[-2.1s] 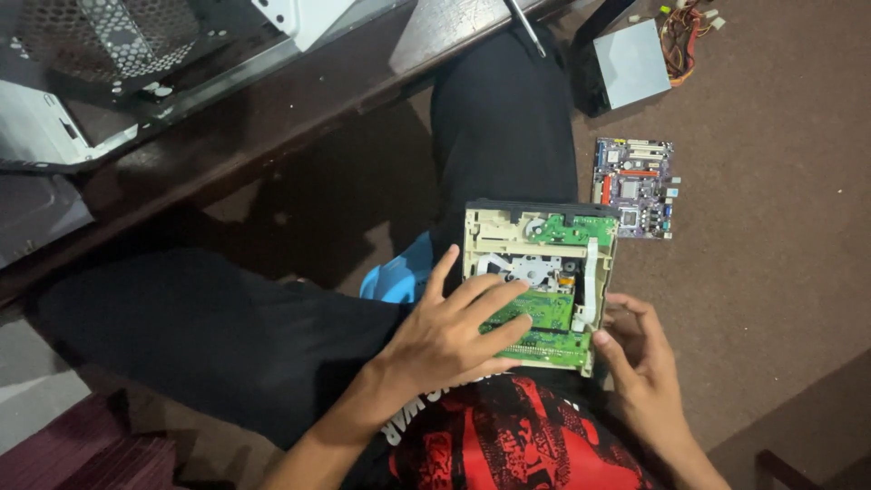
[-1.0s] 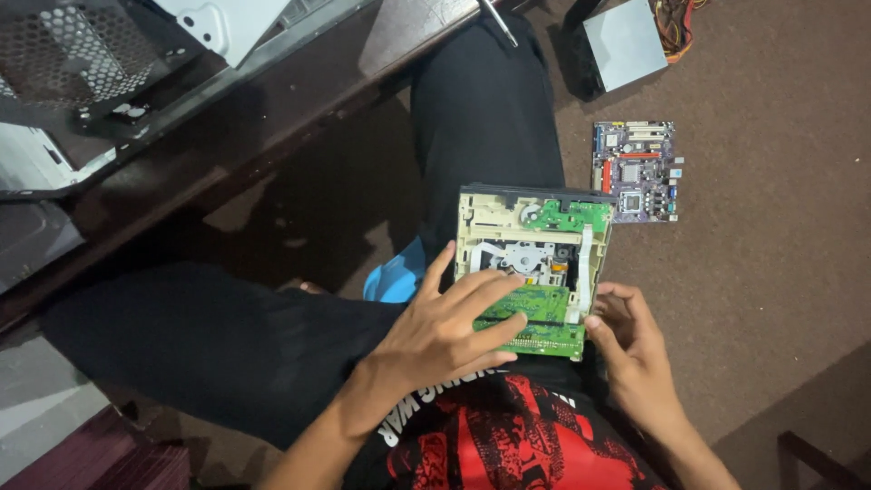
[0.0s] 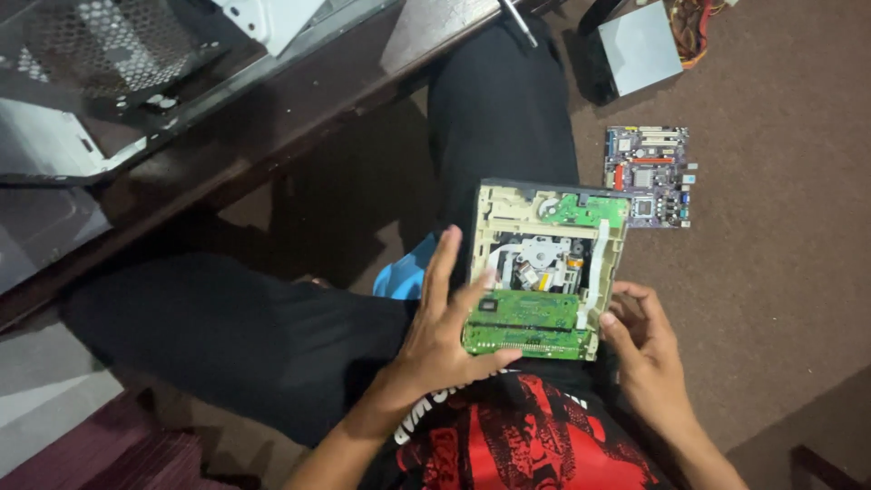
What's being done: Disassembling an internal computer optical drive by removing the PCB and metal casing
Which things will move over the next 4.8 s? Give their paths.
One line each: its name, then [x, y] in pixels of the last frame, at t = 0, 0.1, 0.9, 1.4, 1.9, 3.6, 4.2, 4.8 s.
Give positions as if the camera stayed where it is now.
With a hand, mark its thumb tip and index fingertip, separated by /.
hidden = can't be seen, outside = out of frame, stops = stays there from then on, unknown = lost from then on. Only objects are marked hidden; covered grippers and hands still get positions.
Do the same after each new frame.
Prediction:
optical drive with green circuit board: [546, 269] [545, 266] [559, 220] [564, 217] [564, 205] [537, 208] [546, 189] [540, 204]
silver metal drive cover plate: [275, 19] [275, 19] [275, 19] [275, 19] [275, 19] [705, 148] [595, 220] [550, 197]
left hand: [522, 350]/[481, 259] [517, 341]/[457, 238] [496, 276]/[492, 220] [499, 243]/[469, 213] [509, 225]/[496, 196] [502, 237]/[494, 197] [465, 216]/[485, 196] [492, 248]/[498, 196]
right hand: [608, 317]/[612, 293] [610, 315]/[615, 290] [573, 299]/[613, 238] [576, 290]/[611, 226] [572, 286]/[629, 216] [765, 139]/[781, 81] [671, 148]/[662, 123] [547, 116]/[528, 83]

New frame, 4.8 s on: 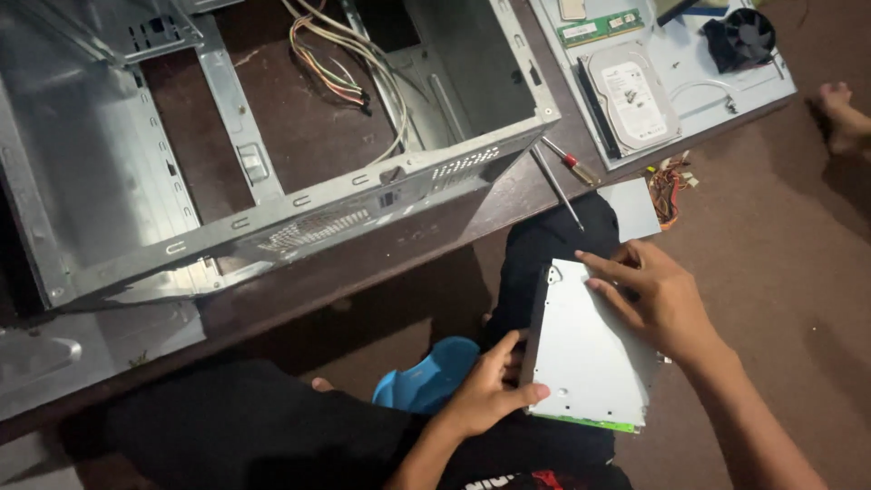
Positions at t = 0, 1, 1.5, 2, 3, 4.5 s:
optical drive with green circuit board: [585, 351] [583, 346] [577, 344] [585, 346] [583, 351] [601, 341]
silver metal drive cover plate: [593, 346] [588, 345] [582, 343] [589, 349] [575, 354] [595, 353]
left hand: [549, 387]/[543, 335] [545, 386]/[537, 349] [520, 356]/[512, 332] [525, 365]/[518, 317] [524, 374]/[510, 319] [586, 344]/[537, 274]
right hand: [592, 282]/[580, 257] [589, 285]/[590, 262] [593, 276]/[606, 275] [651, 337]/[672, 300] [641, 354]/[651, 322] [634, 331]/[668, 279]

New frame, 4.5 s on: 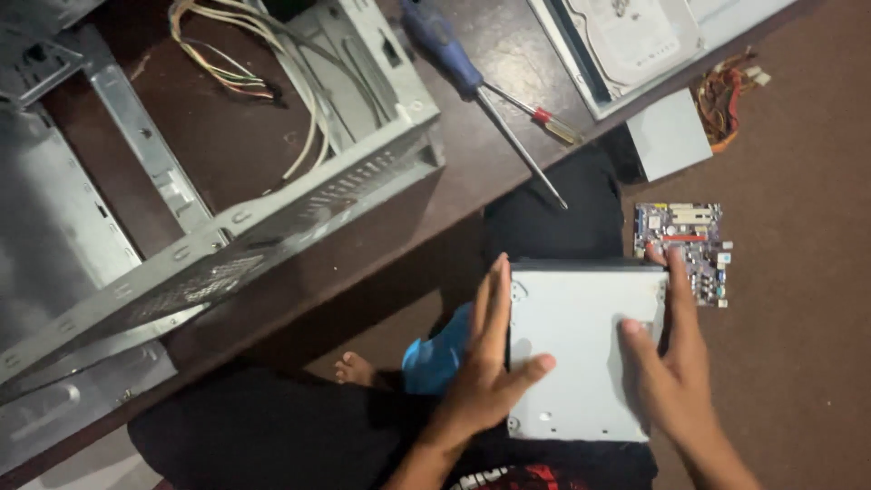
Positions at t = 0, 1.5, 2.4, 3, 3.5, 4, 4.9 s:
optical drive with green circuit board: [582, 348] [570, 359] [572, 364] [566, 362] [562, 365] [560, 368] [555, 379]
silver metal drive cover plate: [584, 354] [571, 366] [572, 370] [568, 370] [564, 375] [563, 378] [559, 382]
left hand: [554, 362]/[505, 271] [518, 296]/[518, 270] [519, 292]/[526, 267] [515, 302]/[526, 273] [512, 297]/[529, 276] [531, 365]/[482, 279] [511, 345]/[486, 283]
right hand: [629, 329]/[678, 259] [619, 328]/[639, 260] [632, 293]/[623, 277] [629, 298]/[624, 276] [623, 307]/[615, 285] [622, 332]/[653, 267] [607, 337]/[640, 271]

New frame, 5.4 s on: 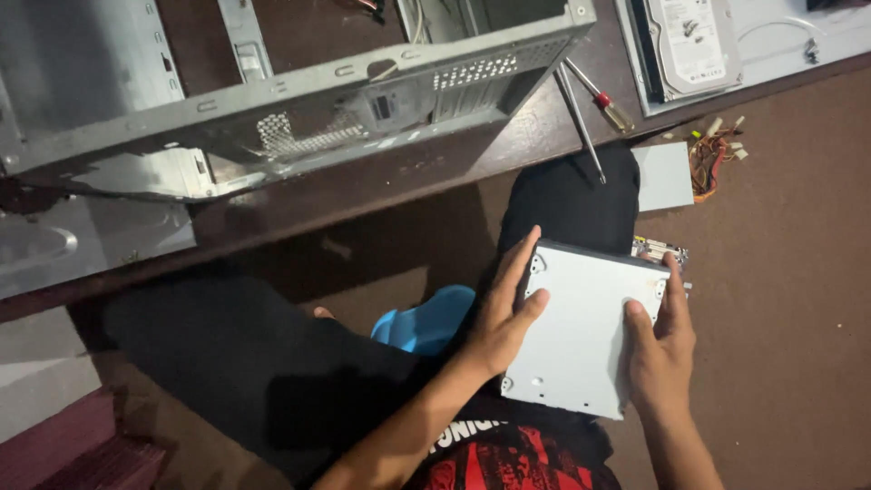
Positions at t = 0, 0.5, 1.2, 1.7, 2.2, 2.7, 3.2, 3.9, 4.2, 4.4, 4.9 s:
optical drive with green circuit board: [581, 327] [581, 341] [579, 328] [579, 328] [579, 328] [607, 339] [611, 346] [617, 326] [606, 328] [599, 329] [583, 341]
silver metal drive cover plate: [582, 331] [592, 347] [684, 312] [612, 370] [589, 348] [582, 344] [579, 339] [577, 339] [574, 343] stops
left hand: [542, 292]/[533, 231] [535, 308]/[541, 243] [488, 357]/[521, 263] [565, 349]/[583, 344] [582, 273]/[565, 270] [548, 313]/[523, 244] [548, 305]/[523, 236] [544, 300]/[527, 239] [546, 281]/[538, 242] [546, 278]/[540, 242] [546, 317]/[519, 285]
right hand: [634, 300]/[675, 255] [669, 326]/[676, 285] [724, 357]/[697, 323] [738, 384]/[752, 318] [648, 336]/[659, 337] [646, 328]/[656, 322] [642, 331]/[658, 282] [627, 329]/[652, 286] [635, 311]/[628, 287] [636, 307]/[631, 285] [633, 312]/[623, 291]

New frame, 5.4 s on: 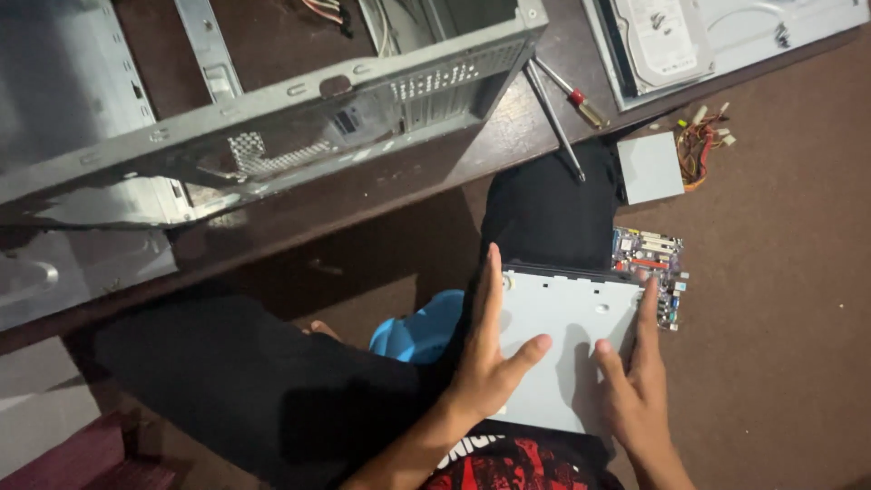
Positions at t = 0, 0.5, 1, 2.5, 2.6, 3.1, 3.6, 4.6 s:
optical drive with green circuit board: [566, 347] [564, 364] [581, 353] [569, 351] [569, 353] [568, 351] stops
silver metal drive cover plate: [566, 353] [561, 376] [575, 370] [565, 361] [565, 363] [563, 363] [563, 368] [561, 379]
left hand: [545, 337]/[494, 255] [501, 342]/[499, 304] [531, 339]/[526, 305] [529, 304]/[509, 301] [526, 304]/[509, 291] [528, 301]/[528, 267] [548, 301]/[532, 275] [539, 305]/[529, 288]
right hand: [606, 339]/[655, 279] [624, 369]/[640, 334] [637, 368]/[652, 336] [632, 329]/[646, 307] [629, 326]/[640, 293] [628, 312]/[621, 290] [627, 314]/[619, 294] [618, 315]/[611, 301]

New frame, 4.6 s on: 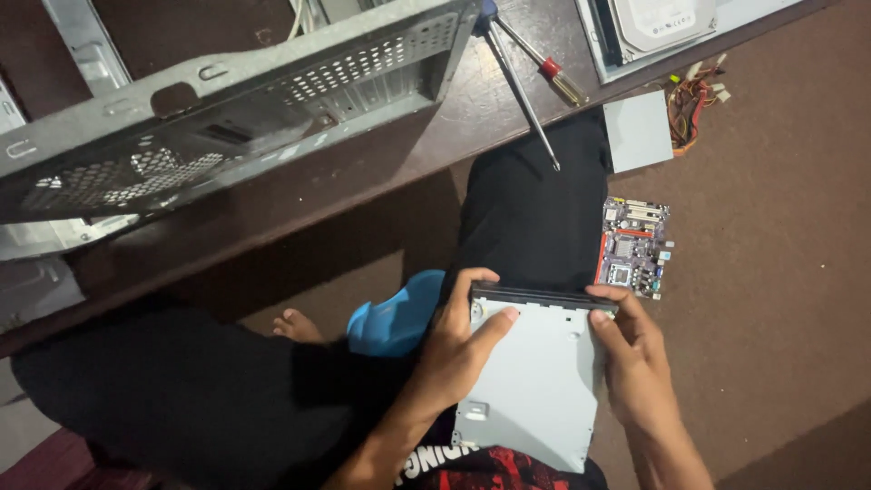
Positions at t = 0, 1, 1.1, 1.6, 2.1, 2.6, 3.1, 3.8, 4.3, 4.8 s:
optical drive with green circuit board: [531, 374] [531, 379] [532, 377] [535, 387] [536, 402] [525, 387] [523, 391] [526, 394] [525, 401] [545, 405]
silver metal drive cover plate: [531, 382] [532, 386] [532, 385] [536, 394] [536, 409] [525, 393] [523, 397] [527, 401] [528, 407] [547, 413]
left hand: [506, 308]/[497, 286] [481, 313]/[479, 271] [485, 312]/[491, 289] [486, 389]/[464, 342] [487, 378]/[452, 384] [480, 373]/[462, 370] [482, 371]/[480, 348] [496, 360]/[479, 334] [490, 412]/[474, 379] [494, 413]/[468, 411]
right hand: [594, 310]/[587, 292] [575, 355]/[578, 323] [576, 352]/[580, 321] [581, 381]/[618, 325] [574, 395]/[631, 351] [566, 408]/[582, 362] [582, 391]/[593, 333] [527, 354]/[535, 310] [611, 340]/[626, 293] [625, 403]/[627, 317]

